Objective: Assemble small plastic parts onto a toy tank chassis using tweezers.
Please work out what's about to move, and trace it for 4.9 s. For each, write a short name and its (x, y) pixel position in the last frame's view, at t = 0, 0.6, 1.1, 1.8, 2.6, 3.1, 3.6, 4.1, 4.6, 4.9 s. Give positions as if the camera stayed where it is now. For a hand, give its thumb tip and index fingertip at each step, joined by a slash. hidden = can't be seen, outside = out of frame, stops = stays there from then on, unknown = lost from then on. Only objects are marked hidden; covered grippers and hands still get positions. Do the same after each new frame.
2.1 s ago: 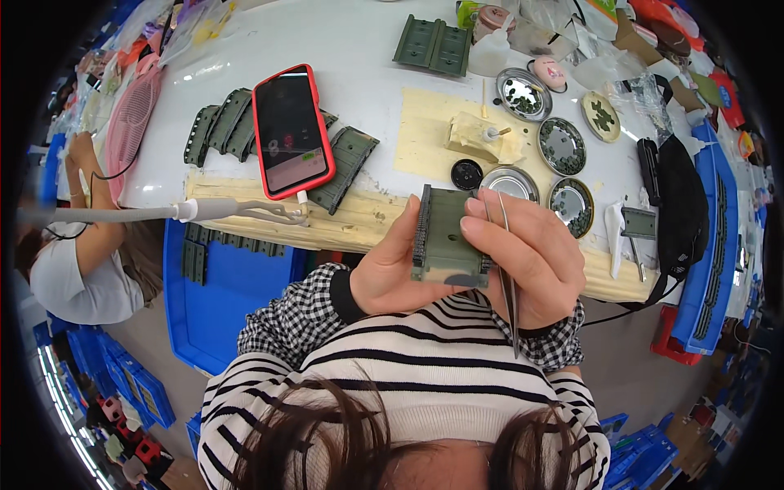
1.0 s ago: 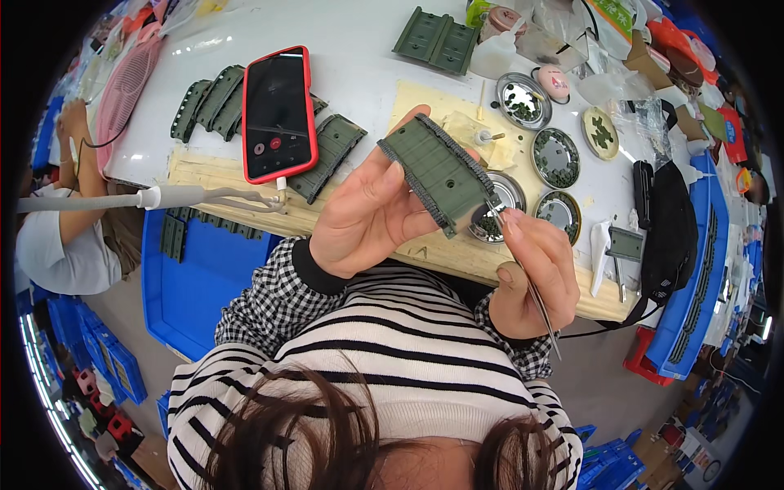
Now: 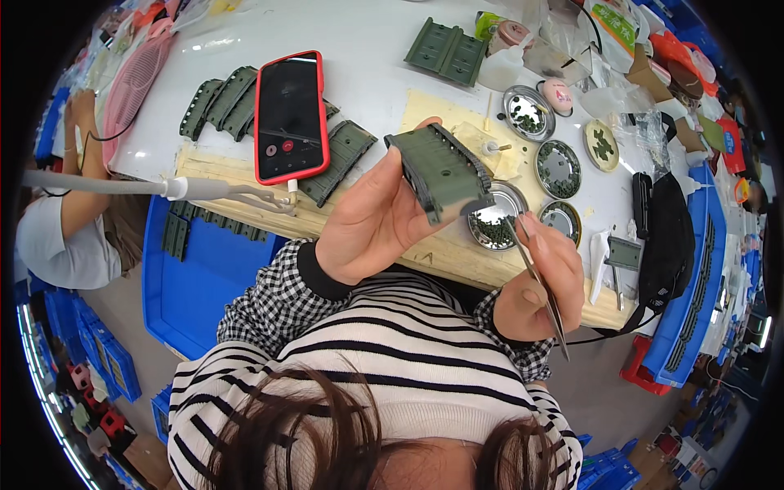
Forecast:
green toy tank chassis: (440, 173) (434, 152) (434, 156) (473, 219) (444, 252) (421, 240) (418, 222) (421, 217) (425, 212) (428, 217)
metal tweezers: (539, 284) (526, 368) (502, 450) (539, 289) (533, 266) (599, 251) (575, 231) (575, 274) (471, 308) (494, 305)
left hand: (382, 148)/(435, 124) (378, 138)/(435, 141) (384, 145)/(440, 145) (415, 175)/(478, 186) (421, 242)/(466, 243) (401, 296)/(442, 238) (426, 234)/(442, 216) (434, 229)/(441, 176) (441, 229)/(442, 225) (442, 232)/(442, 232)
right hand: (504, 271)/(529, 235) outside outside (491, 235)/(501, 198) (470, 241)/(476, 220) (580, 230)/(586, 224) (561, 225)/(567, 219) (530, 233)/(542, 222) (463, 250)/(463, 221) (463, 244)/(467, 217)

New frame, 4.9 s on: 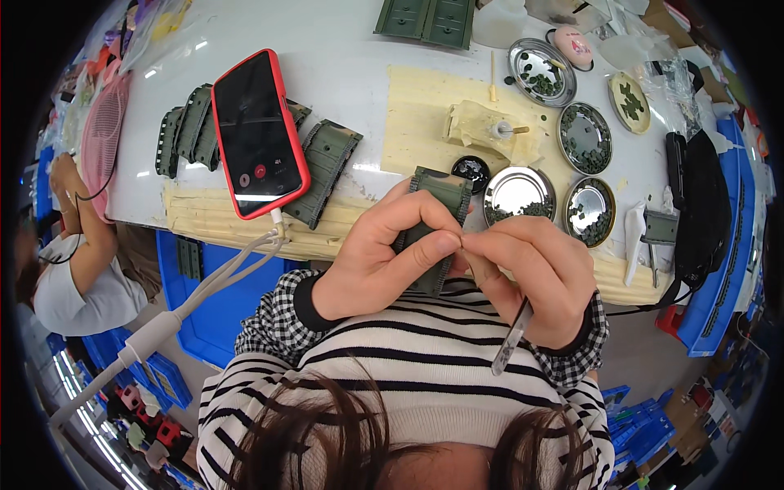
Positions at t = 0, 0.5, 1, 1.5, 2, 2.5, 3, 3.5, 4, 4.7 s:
green toy tank chassis: (434, 227) (445, 223) (445, 228) (447, 232) (448, 232) (454, 233) (448, 230) (447, 232) (453, 237) (449, 246)
metal tweezers: (516, 331) (524, 289) (510, 293) (515, 301) (511, 310) (508, 316) (523, 305) (524, 311) (515, 310) (514, 318)
left hand: (452, 244)/(453, 241) (438, 234)/(394, 122) (446, 248)/(444, 159) (448, 253)/(445, 163) (448, 253)/(447, 168) (455, 257)/(457, 170) (444, 245)/(444, 161) (443, 249)/(443, 163) (448, 254)/(460, 167) (447, 260)/(472, 174)
right hand: (479, 254)/(479, 229) (500, 218)/(504, 195) (495, 221)/(497, 196) (498, 225)/(500, 201) (504, 247)/(490, 202) (505, 244)/(499, 205) (501, 235)/(495, 202) (502, 234)/(495, 207) (507, 236)/(504, 212) (487, 231)/(488, 213)

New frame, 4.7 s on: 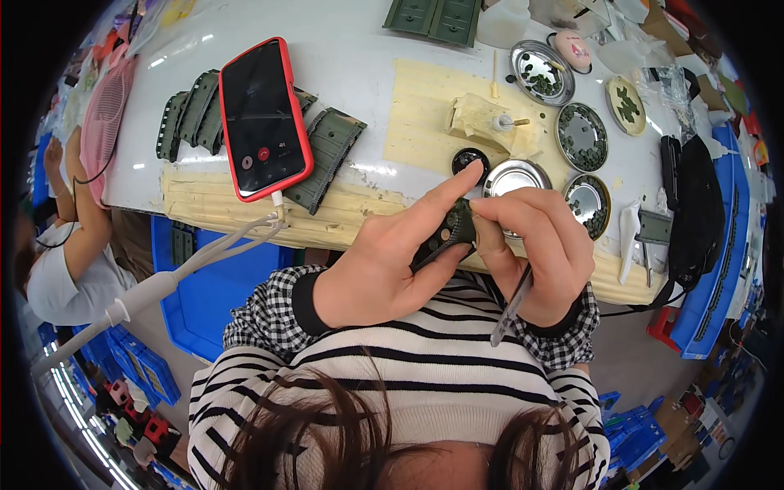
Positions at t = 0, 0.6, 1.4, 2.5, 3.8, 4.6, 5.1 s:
green toy tank chassis: (450, 233) (451, 234) (446, 235) (438, 221) (431, 210) (425, 217) (437, 215)
metal tweezers: (513, 305) (502, 309) (609, 147) (502, 313) (498, 312) (521, 280) (496, 277)
left hand: (446, 249)/(474, 162) (444, 253)/(474, 162) (448, 249)/(465, 178) (456, 218)/(462, 220) (452, 213)/(455, 213) (433, 220)/(418, 126) (439, 229)/(419, 130)
right hand: (487, 219)/(489, 199) (483, 234)/(479, 204) (598, 137)/(600, 128) (495, 247)/(481, 215) (489, 227)/(481, 210) (490, 203)/(498, 186) (486, 208)/(486, 185)

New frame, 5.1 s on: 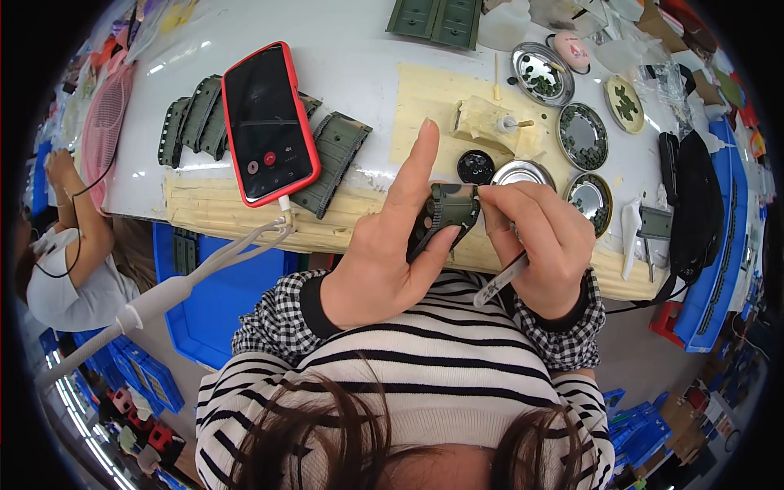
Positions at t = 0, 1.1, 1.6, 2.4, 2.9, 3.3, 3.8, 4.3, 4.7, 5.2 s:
green toy tank chassis: (446, 217) (422, 226) (426, 243) (433, 226) (447, 221) (444, 223) (446, 209) (448, 215) (438, 231) (292, 279)
metal tweezers: (505, 277) (565, 170) (597, 217) (578, 181) (587, 241) (573, 237) (601, 207) (561, 198) (573, 268) (582, 259)
needle glue applicator with wooden handle: (524, 124) (525, 118) (508, 172) (540, 120) (518, 178) (499, 177) (549, 131) (522, 117) stops
left hand: (447, 231)/(427, 133) (424, 188)/(447, 151) (423, 188)/(475, 172) (410, 172)/(450, 148) (452, 245)/(459, 170) (457, 252)/(466, 173) (446, 232)/(449, 159) (419, 222)/(456, 177) (421, 196)/(461, 182) (303, 331)/(315, 250)
right hand: (492, 209)/(493, 186) (532, 133)/(540, 112) (537, 162)/(522, 148) (544, 126)/(552, 113) (523, 174)/(517, 156) (503, 173)/(502, 163) (558, 133)/(561, 123) (532, 147)/(541, 113) (498, 228)/(538, 168) (528, 206)/(535, 182)

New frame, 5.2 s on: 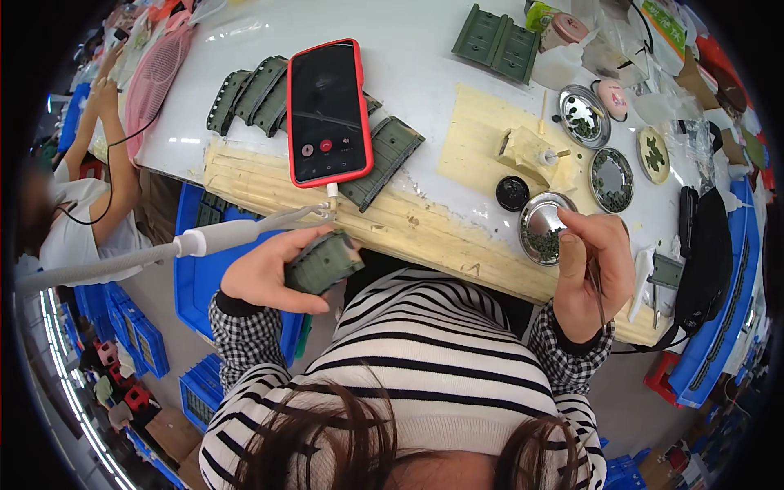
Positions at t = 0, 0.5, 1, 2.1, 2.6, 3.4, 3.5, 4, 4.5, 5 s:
green toy tank chassis: (323, 262) (183, 119) (208, 112) stops
metal tweezers: (597, 288) (594, 298) (584, 293) (571, 298) (607, 296) (599, 312) (599, 314) (603, 324) (572, 297) (601, 279)
green toy tank chassis: (478, 37) (478, 37) (478, 37) (478, 37) (478, 37) (485, 34) (482, 34) (486, 161) (463, 275) (466, 258)
smartphone in red case: (330, 113) (330, 113) (330, 113) (320, 105) (324, 89) stops
left hand: (322, 315)/(348, 241) (191, 117)/(177, 108) (191, 107)/(187, 96) (350, 173)/(217, 154) (399, 249)/(390, 258) (461, 64)/(472, 53) (465, 53)/(475, 45) (442, 149)/(442, 127) (499, 259)/(520, 193) (318, 145)/(502, 142)
right hand: (555, 233)/(565, 213) (556, 241)/(564, 226) (545, 242)/(551, 224) (530, 250)/(536, 233) (570, 242)/(577, 226) (563, 257)/(572, 243) (564, 259)/(574, 245) (556, 265)/(588, 228) (499, 283)/(514, 218) (523, 271)/(526, 240)

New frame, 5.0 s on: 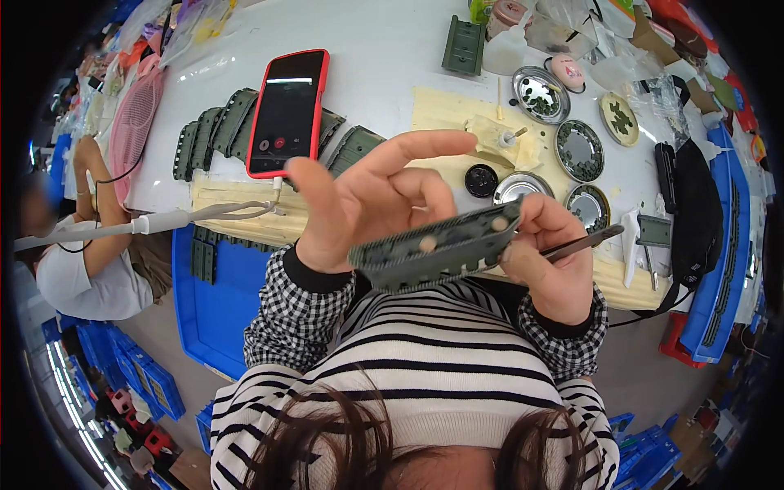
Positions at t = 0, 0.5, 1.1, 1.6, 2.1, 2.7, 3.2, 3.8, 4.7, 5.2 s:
metal tweezers: (578, 245) (544, 243) (605, 262) (569, 234) (563, 228) (555, 228) (557, 250) (549, 254) (576, 213) (552, 207)
green toy tank chassis: (439, 247) (426, 197) (421, 192) (435, 208) (441, 214) (475, 247) (467, 231) (465, 230) (423, 204) (402, 204)
left hand: (278, 163)/(456, 132) (426, 200)/(455, 143) (427, 195)/(442, 171) (429, 206)/(430, 163) (432, 208)/(441, 218) (458, 204)/(470, 247) (449, 194)/(466, 231) (449, 196)/(467, 227) (434, 217)/(413, 145) (421, 219)/(415, 160)
right hand: (498, 251)/(497, 221) (468, 247)/(488, 231) (665, 265)/(565, 224) (534, 223)/(535, 210) (527, 215)/(527, 207) (530, 223)/(502, 219) (518, 239)/(501, 222) (500, 245)/(495, 222) (547, 189)/(524, 185) (513, 189)/(505, 181)

